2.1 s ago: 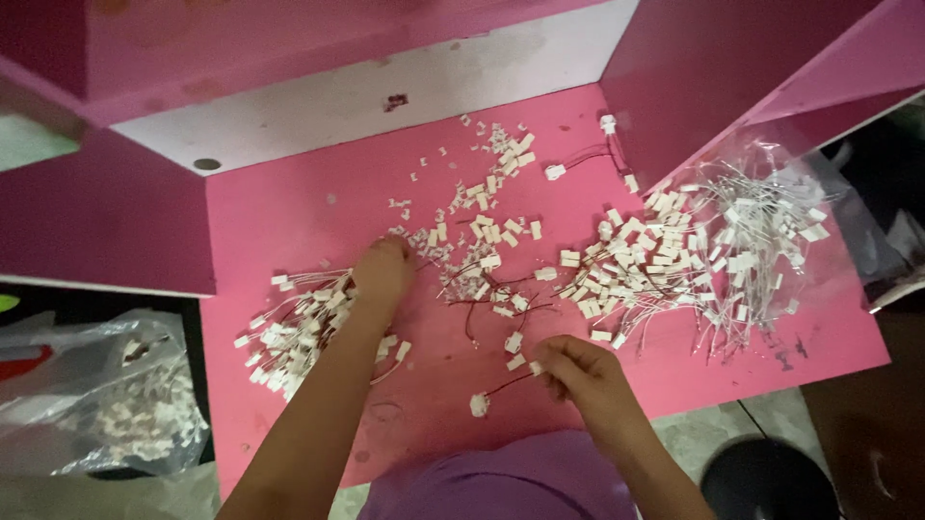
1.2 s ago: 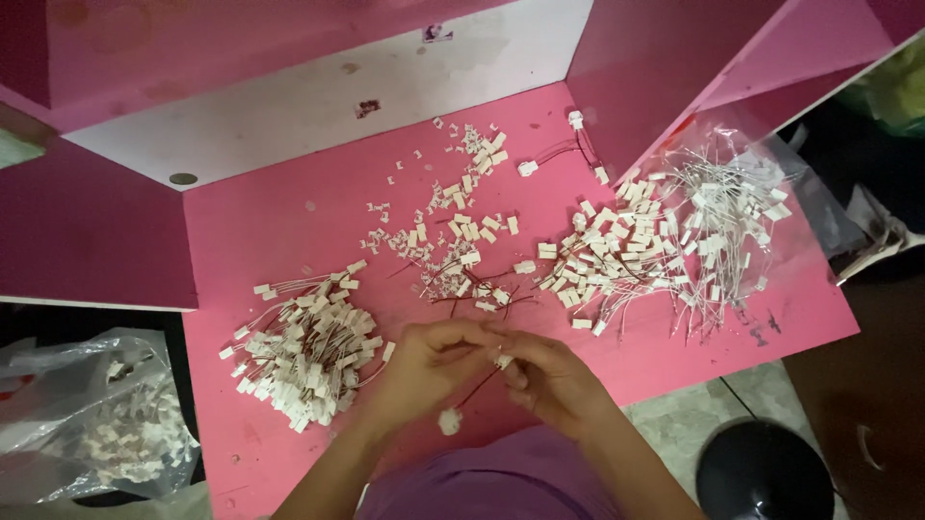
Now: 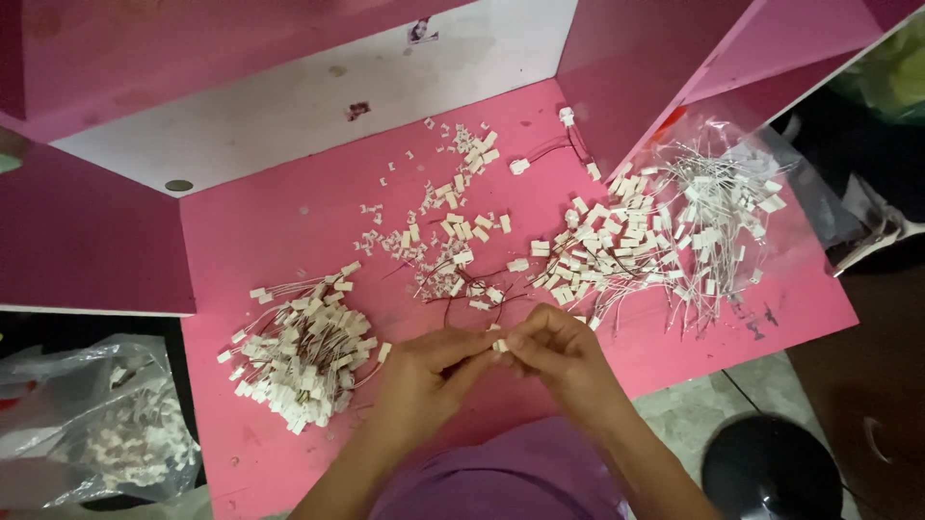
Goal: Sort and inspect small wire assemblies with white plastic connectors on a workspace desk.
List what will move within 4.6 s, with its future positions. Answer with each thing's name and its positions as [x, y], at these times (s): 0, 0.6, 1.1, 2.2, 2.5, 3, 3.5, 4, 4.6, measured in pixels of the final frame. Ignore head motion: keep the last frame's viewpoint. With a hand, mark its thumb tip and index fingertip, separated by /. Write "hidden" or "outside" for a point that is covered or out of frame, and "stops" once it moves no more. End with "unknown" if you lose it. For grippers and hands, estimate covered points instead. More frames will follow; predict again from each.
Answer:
red-wire assembly with white connectors: [488, 350] [470, 348] [464, 346] [510, 363] [556, 400] [538, 375] [508, 378] [502, 414] [553, 352]
white wire lead with plug: hidden hidden hidden hidden hidden [518, 327] [518, 313] [482, 340] [517, 351]
bunch of white wire leads: [707, 260] [730, 252] [723, 225] [597, 268] stops
left hand: [492, 360]/[498, 334] [474, 357]/[469, 342] [465, 357]/[463, 346] [508, 370]/[506, 362] [531, 346]/[523, 333] [500, 332]/[491, 323] [503, 348]/[503, 330] [475, 282]/[490, 279] [527, 337]/[533, 347]
right hand: [516, 337]/[516, 344] [664, 291]/[758, 274] [730, 273]/[737, 298] [554, 356]/[547, 316] [565, 372]/[555, 377] [562, 353]/[547, 349] [522, 350]/[507, 355] [495, 394]/[489, 384] [571, 312]/[552, 308]

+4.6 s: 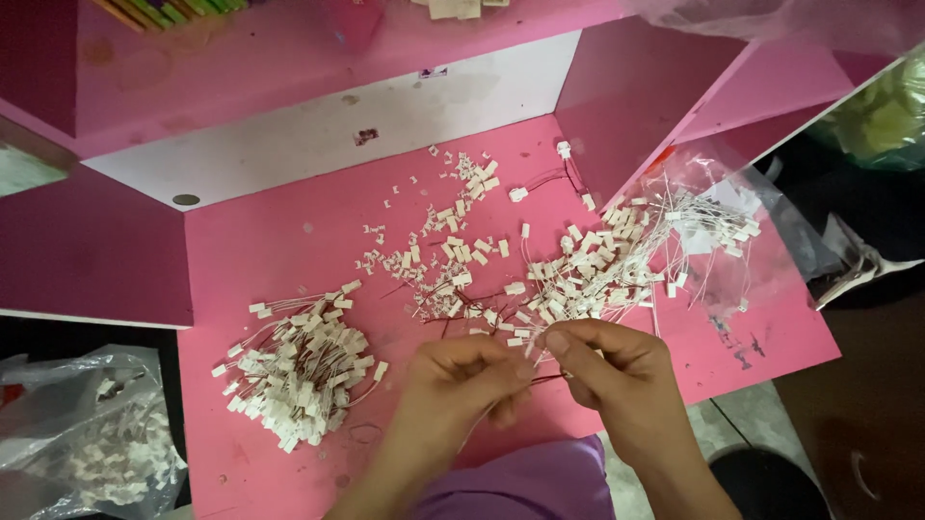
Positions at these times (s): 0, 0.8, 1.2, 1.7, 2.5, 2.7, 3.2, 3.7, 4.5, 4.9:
red-wire assembly with white connectors: [543, 380] [542, 360] [544, 361] [524, 360] [517, 371] [518, 372] [519, 364] [511, 381] [484, 382] [466, 375]
white wire lead with plug: [509, 378] [524, 370] [528, 369] [517, 363] hidden hidden hidden [488, 370] [461, 376] [439, 374]
left hand: [519, 365]/[524, 375] [510, 377]/[509, 390] [514, 383]/[511, 395] [516, 369]/[502, 381] [505, 362]/[503, 369] [509, 361]/[497, 371] [512, 360]/[503, 370] [406, 313]/[406, 308] [418, 291]/[413, 287] [463, 334]/[473, 335]
right hand: [561, 342]/[544, 337] [564, 340]/[553, 340] [565, 325]/[530, 327] [533, 343]/[514, 329] [525, 336]/[508, 328] [517, 343]/[505, 330] [524, 334]/[511, 325] [530, 350]/[525, 362] [504, 348]/[493, 361] [484, 337]/[477, 349]

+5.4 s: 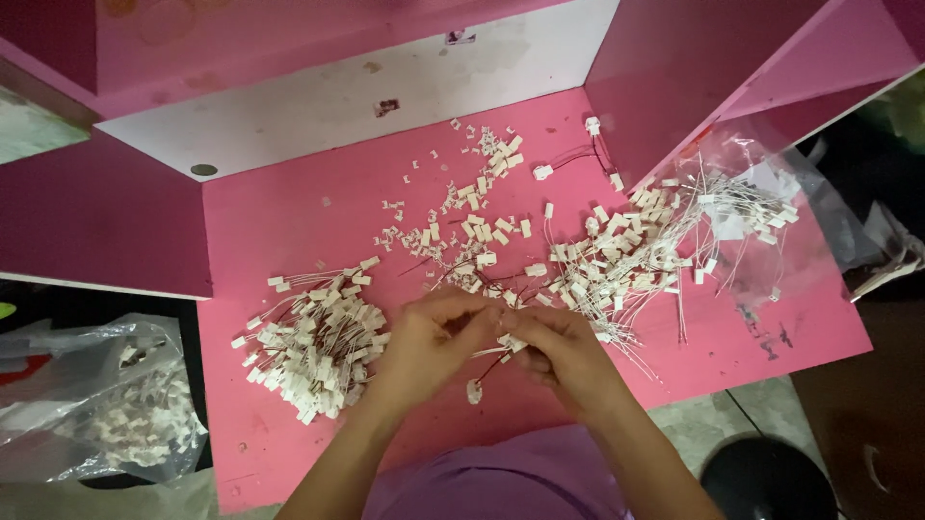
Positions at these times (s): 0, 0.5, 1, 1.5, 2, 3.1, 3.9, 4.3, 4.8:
red-wire assembly with white connectors: [493, 367] [496, 368] [513, 332] [512, 334] [356, 331] hidden hidden hidden hidden
white wire lead with plug: [483, 352] [473, 337] [489, 336] [409, 342] [350, 345] hidden hidden hidden hidden
red-wire assembly with white connectors: hidden hidden hidden hidden [504, 335] [472, 312] [477, 357] [436, 367] [430, 360]
left hand: [491, 319]/[499, 306] [502, 342]/[508, 316] [508, 343]/[506, 312] [508, 341]/[509, 313] [349, 338]/[349, 323] [460, 265]/[470, 269] [496, 321]/[503, 331] [448, 325]/[450, 337] [440, 331]/[441, 343]
right hand: [514, 321]/[503, 333] [524, 320]/[521, 318] [536, 308]/[538, 316] [526, 310]/[532, 322] [498, 336]/[493, 337] [469, 335]/[474, 320] [520, 300]/[515, 311] [502, 320]/[500, 307] [528, 251]/[526, 241]

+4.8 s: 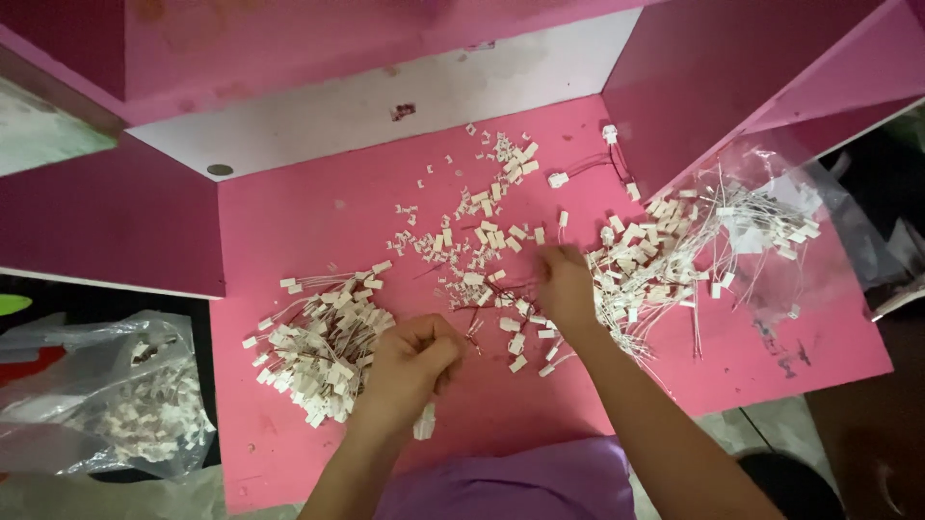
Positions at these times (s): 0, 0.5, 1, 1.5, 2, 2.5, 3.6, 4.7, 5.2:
red-wire assembly with white connectors: [444, 376] [443, 375] [482, 367] [482, 371] [474, 367] [497, 321] [504, 356] [494, 339] [503, 342]
white connector housing: hidden hidden [530, 294] [537, 308] [519, 308] [513, 327] [529, 342] [520, 327] [525, 335]
left hand: [455, 346]/[456, 358] [456, 343]/[451, 358] [495, 334]/[499, 341] [500, 333]/[498, 348] [494, 329]/[497, 340] [493, 339]/[496, 344] [434, 284]/[434, 274] [513, 343]/[516, 322] [515, 357]/[512, 328]
right hand: [544, 262]/[542, 252] [520, 248]/[513, 239] [546, 282]/[522, 282] [553, 298]/[527, 296] [514, 314]/[497, 311] [524, 322]/[510, 321] [536, 329]/[527, 336] [539, 322]/[539, 326] [542, 325]/[546, 332]

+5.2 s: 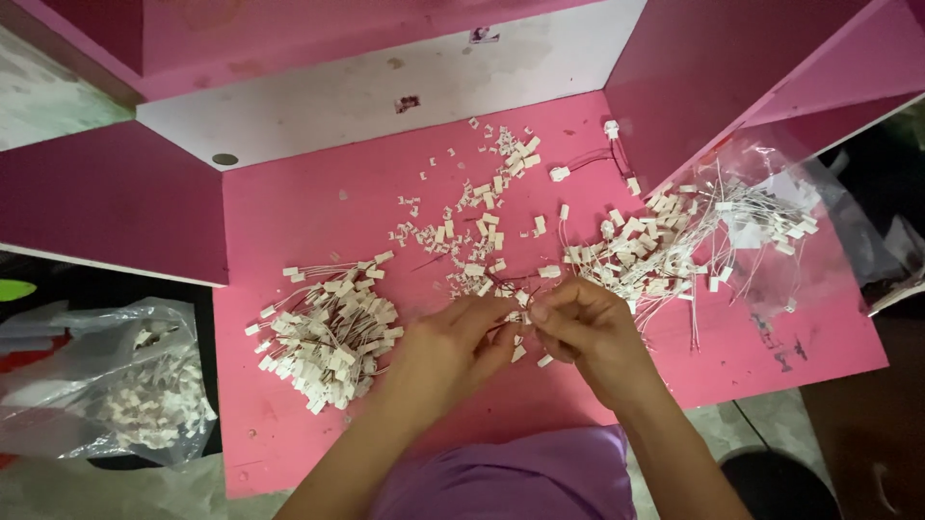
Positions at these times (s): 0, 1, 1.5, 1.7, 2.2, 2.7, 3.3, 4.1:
red-wire assembly with white connectors: [500, 324] [534, 386] [540, 339] [535, 338] [496, 392] [562, 340] [567, 329] [572, 316]
white connector housing: [522, 316] [556, 358] [541, 358] [534, 358] [515, 358] [579, 310] [582, 316] [586, 304]
white wire lead with plug: [564, 234] [564, 234] [554, 246] [535, 224] [520, 261] [582, 297] [538, 352] [538, 349]
left hand: [512, 337]/[510, 308] [527, 249]/[525, 253] [519, 246]/[542, 234] [512, 255]/[509, 254] [504, 226]/[511, 225] [554, 318]/[545, 322] [543, 330]/[546, 334] [551, 326]/[541, 334]
right hand: [539, 308]/[542, 315] [563, 342]/[555, 348] [571, 305]/[569, 289] [563, 308]/[559, 292] [509, 334]/[501, 343] [591, 283]/[572, 281] [596, 296]/[578, 294] [606, 281]/[578, 299]

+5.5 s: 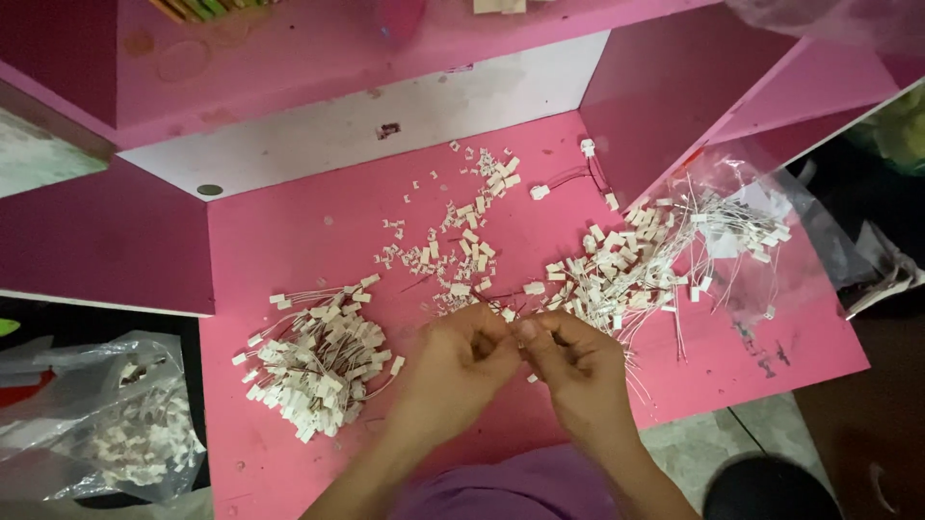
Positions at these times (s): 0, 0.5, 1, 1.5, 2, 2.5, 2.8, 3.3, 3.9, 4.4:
red-wire assembly with white connectors: [520, 344] [506, 379] [489, 376] [515, 380] [508, 385] [511, 372] [510, 374] [495, 387] [331, 355] hidden
white connector housing: hidden [520, 374] [504, 362] [517, 375] [508, 384] [517, 365] [515, 369] [496, 386] hidden hidden
white wire lead with plug: hidden [489, 399] [466, 401] [465, 421] [491, 383] [480, 377] [476, 383] [405, 374] [337, 366] hidden
left hand: [513, 344]/[506, 352] [422, 302]/[421, 298] [458, 303]/[460, 285] [505, 362]/[509, 346] [489, 369]/[496, 348] [508, 383]/[511, 355] [496, 381]/[498, 357] [492, 396]/[490, 373] [336, 347]/[324, 331] [524, 327]/[534, 346]
right hand: [530, 328]/[517, 329] [529, 359]/[520, 362] [508, 345]/[500, 356] [525, 355]/[514, 364] [511, 365]/[500, 371] [533, 351]/[532, 363] [531, 353]/[533, 368] [504, 368]/[506, 380] [544, 300]/[532, 284] [547, 330]/[545, 328]

